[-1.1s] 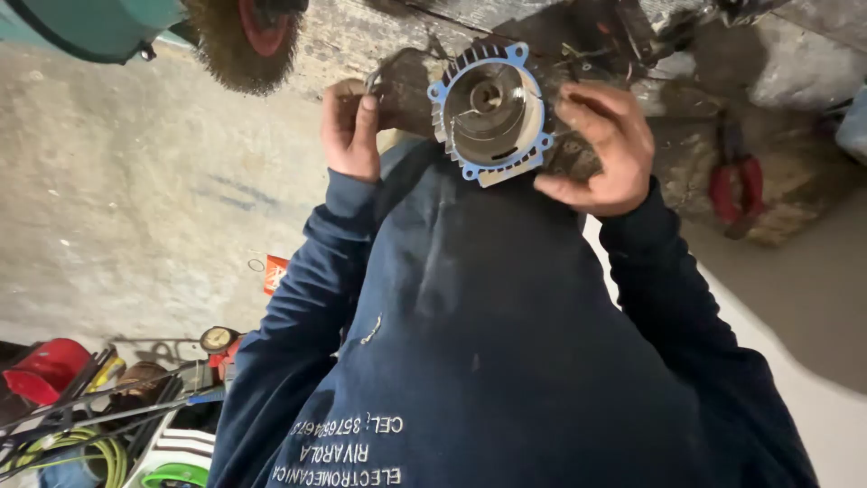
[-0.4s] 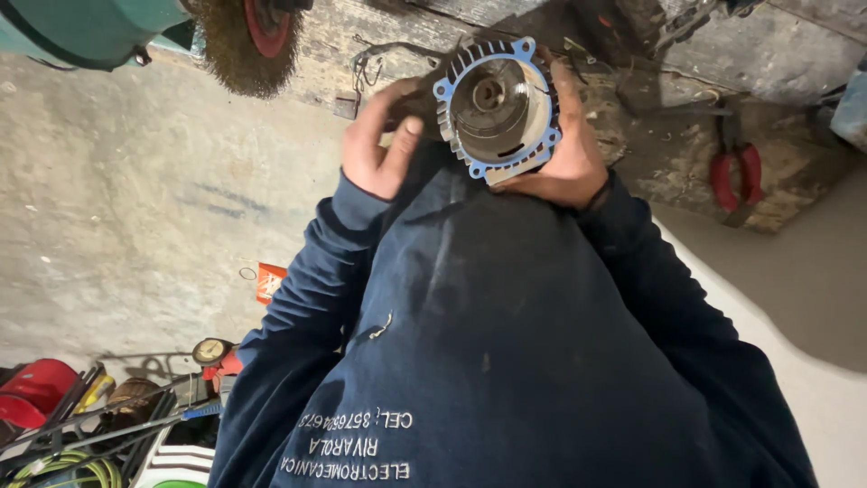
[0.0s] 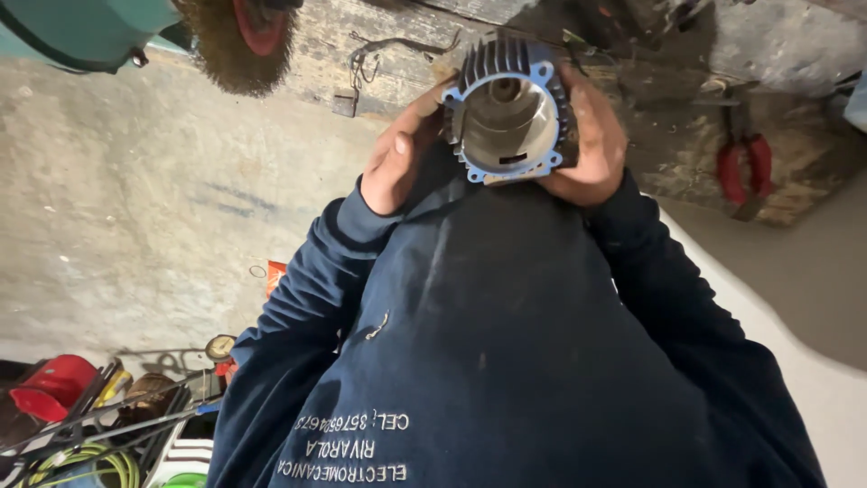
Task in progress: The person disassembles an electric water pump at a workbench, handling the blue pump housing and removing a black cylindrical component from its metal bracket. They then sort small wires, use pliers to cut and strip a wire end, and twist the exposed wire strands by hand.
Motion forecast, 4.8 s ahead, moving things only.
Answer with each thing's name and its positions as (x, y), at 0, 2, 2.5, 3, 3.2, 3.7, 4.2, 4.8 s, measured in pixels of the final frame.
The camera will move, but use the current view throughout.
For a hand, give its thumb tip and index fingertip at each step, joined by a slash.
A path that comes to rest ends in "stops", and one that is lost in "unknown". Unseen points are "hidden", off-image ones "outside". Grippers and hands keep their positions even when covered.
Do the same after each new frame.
blue finned pump housing: (504, 114) outside outside outside hidden hidden hidden hidden
black and orange screwdriver: hidden outside outside outside outside outside outside (755, 28)
left hand: (401, 138)/(452, 83) (552, 133)/(593, 102) (544, 135)/(577, 102) (540, 147)/(574, 112) (526, 153)/(551, 116) (443, 87)/(442, 40) (397, 74)/(386, 23) (424, 77)/(418, 32)
right hand: (508, 157)/(580, 87) (849, 279)/outside unknown

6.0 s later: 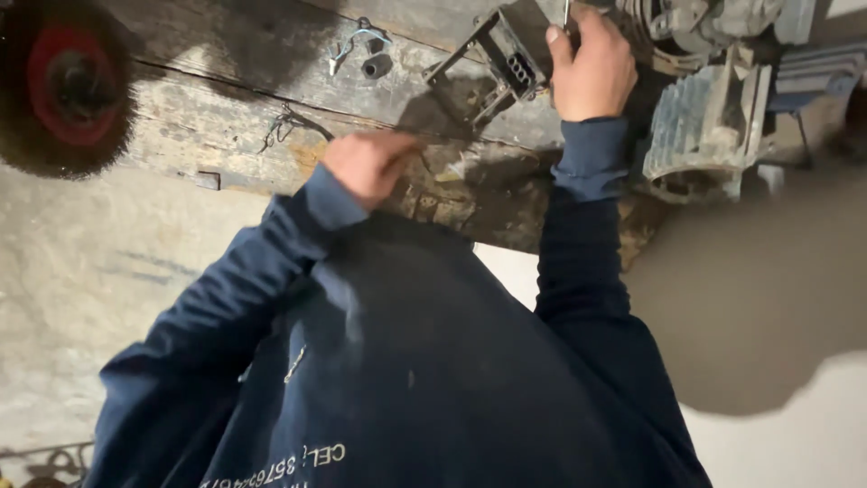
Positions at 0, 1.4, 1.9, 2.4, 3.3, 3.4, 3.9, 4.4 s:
black terminal box frame with rounded cover: (490, 70) (439, 123) (414, 86) (469, 123) (457, 124) (458, 124) (456, 131) (447, 130)
black and orange screwdriver: (570, 22) (547, 62) stops
left hand: (409, 157)/(418, 147) (386, 149)/(391, 158) (390, 145)/(380, 135) (441, 184)/(441, 158) (422, 186)/(444, 168) (425, 184)/(448, 168) (422, 197)/(434, 187) (417, 193)/(434, 172)
right hand: (555, 29)/(577, 4) (496, 117)/(509, 116) (434, 159)/(423, 138) (494, 123)/(440, 89) (478, 123)/(440, 102) (470, 142)/(446, 126) (477, 139)/(478, 106) (468, 124)/(469, 101)

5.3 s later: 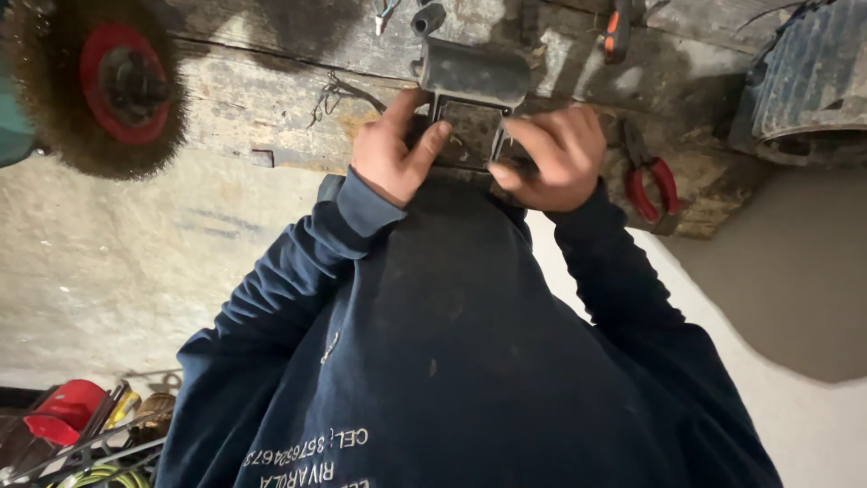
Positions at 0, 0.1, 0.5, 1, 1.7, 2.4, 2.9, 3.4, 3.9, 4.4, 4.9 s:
black terminal box frame with rounded cover: (470, 98) (470, 94) (467, 99) (355, 56) (451, 82) (318, 90) (327, 109) (316, 108) (316, 116) (317, 121) (313, 113)
left hand: (444, 126)/(429, 96) (443, 124)/(425, 91) (441, 124)/(425, 91) (336, 83)/(330, 47) (417, 97)/(415, 73) (303, 150)/(281, 111) (308, 162)/(287, 129) (305, 158)/(277, 127) (304, 166)/(278, 131) (305, 165)/(282, 134) (293, 163)/(272, 132)
right hand: (495, 168)/(515, 127) (488, 166)/(514, 123) (490, 163)/(509, 119) (565, 103)/(577, 84) (525, 69)/(533, 50) (474, 106)/(476, 93) (450, 110)/(451, 99) (444, 103)/(454, 88) (437, 98)/(441, 78) unknown

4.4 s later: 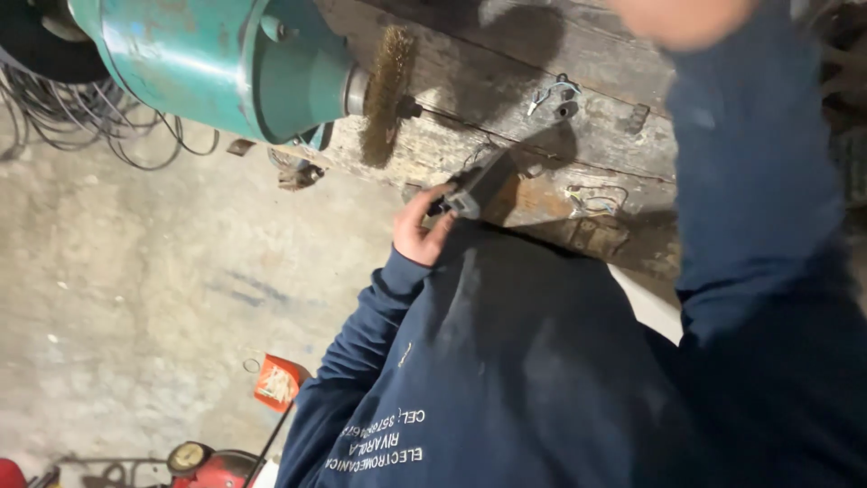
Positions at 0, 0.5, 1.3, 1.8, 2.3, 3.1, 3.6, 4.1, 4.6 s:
black terminal box frame with rounded cover: (477, 183) (473, 178) (482, 189) (486, 198) (536, 202) (532, 181) (532, 190) (605, 175) (594, 167)
left hand: (452, 214)/(448, 187) (442, 211)/(439, 184) (458, 221)/(454, 196) (464, 224)/(478, 214) (508, 226)/(517, 208) (502, 197)/(502, 192) (499, 215)/(518, 199) (510, 213)/(516, 173) (554, 141)/(575, 100)

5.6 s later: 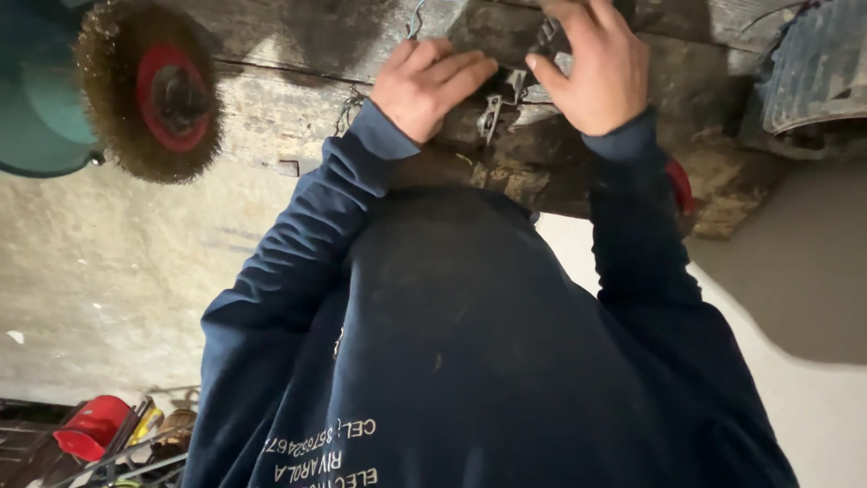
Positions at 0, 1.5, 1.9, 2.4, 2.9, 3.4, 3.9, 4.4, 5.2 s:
black terminal box frame with rounded cover: (504, 88) (481, 115) (479, 120) (484, 114) (491, 113) (492, 119) (558, 65) hidden hidden
short gray cable with loose wire ends: (352, 103) (352, 103) (352, 103) (352, 103) (352, 103) (352, 103) (352, 103) (352, 103) (429, 182)
left hand: (452, 89)/(490, 58) (401, 34)/(394, 29) (432, 155)/(429, 148) (432, 156)/(438, 143) (461, 111)/(461, 95) (399, 112)/(400, 96) (375, 138)/(379, 118) (394, 134)/(390, 102) (385, 210)/(380, 172)
right hand: (538, 58)/(554, 16) (536, 113)/(546, 98) (527, 111)/(532, 97) (529, 115)/(537, 99) (525, 113)/(531, 96) (539, 104)/(551, 78) unknown

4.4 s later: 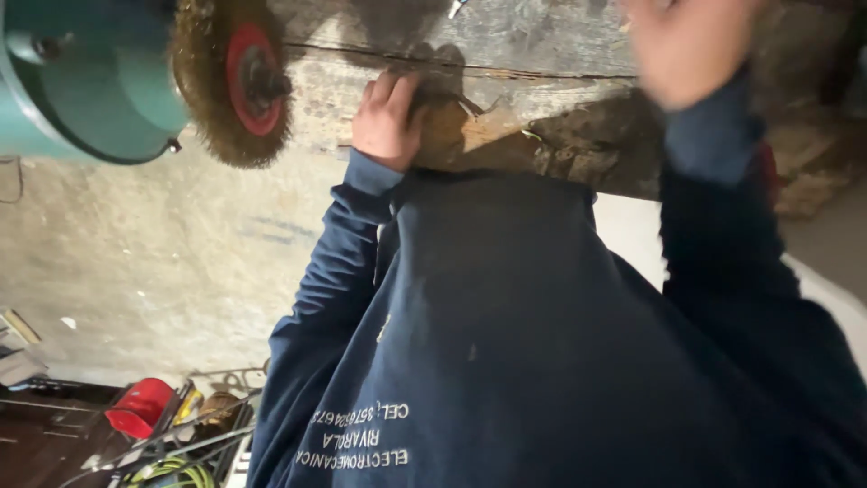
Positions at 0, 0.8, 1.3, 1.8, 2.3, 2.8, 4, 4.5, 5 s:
short gray cable with loose wire ends: (454, 99) (474, 133) (490, 175) (494, 206) (490, 188) (495, 188) (493, 177) (487, 177) (516, 197)
left hand: (421, 109)/(418, 74) (420, 172)/(415, 132) (474, 197)/(472, 153) (480, 217)/(486, 207) (475, 205)/(488, 191) (485, 205)/(492, 188) (473, 204)/(459, 185) (408, 171)/(424, 177) (438, 223)/(458, 206)
right hand: (574, 42)/(600, 20) (523, 151)/(525, 144) (503, 190)/(514, 183) (497, 231)/(491, 245) (498, 216)/(513, 213) (496, 205)/(513, 203) (504, 177)/(503, 149) (514, 175)/(511, 172) (515, 179)/(503, 179)

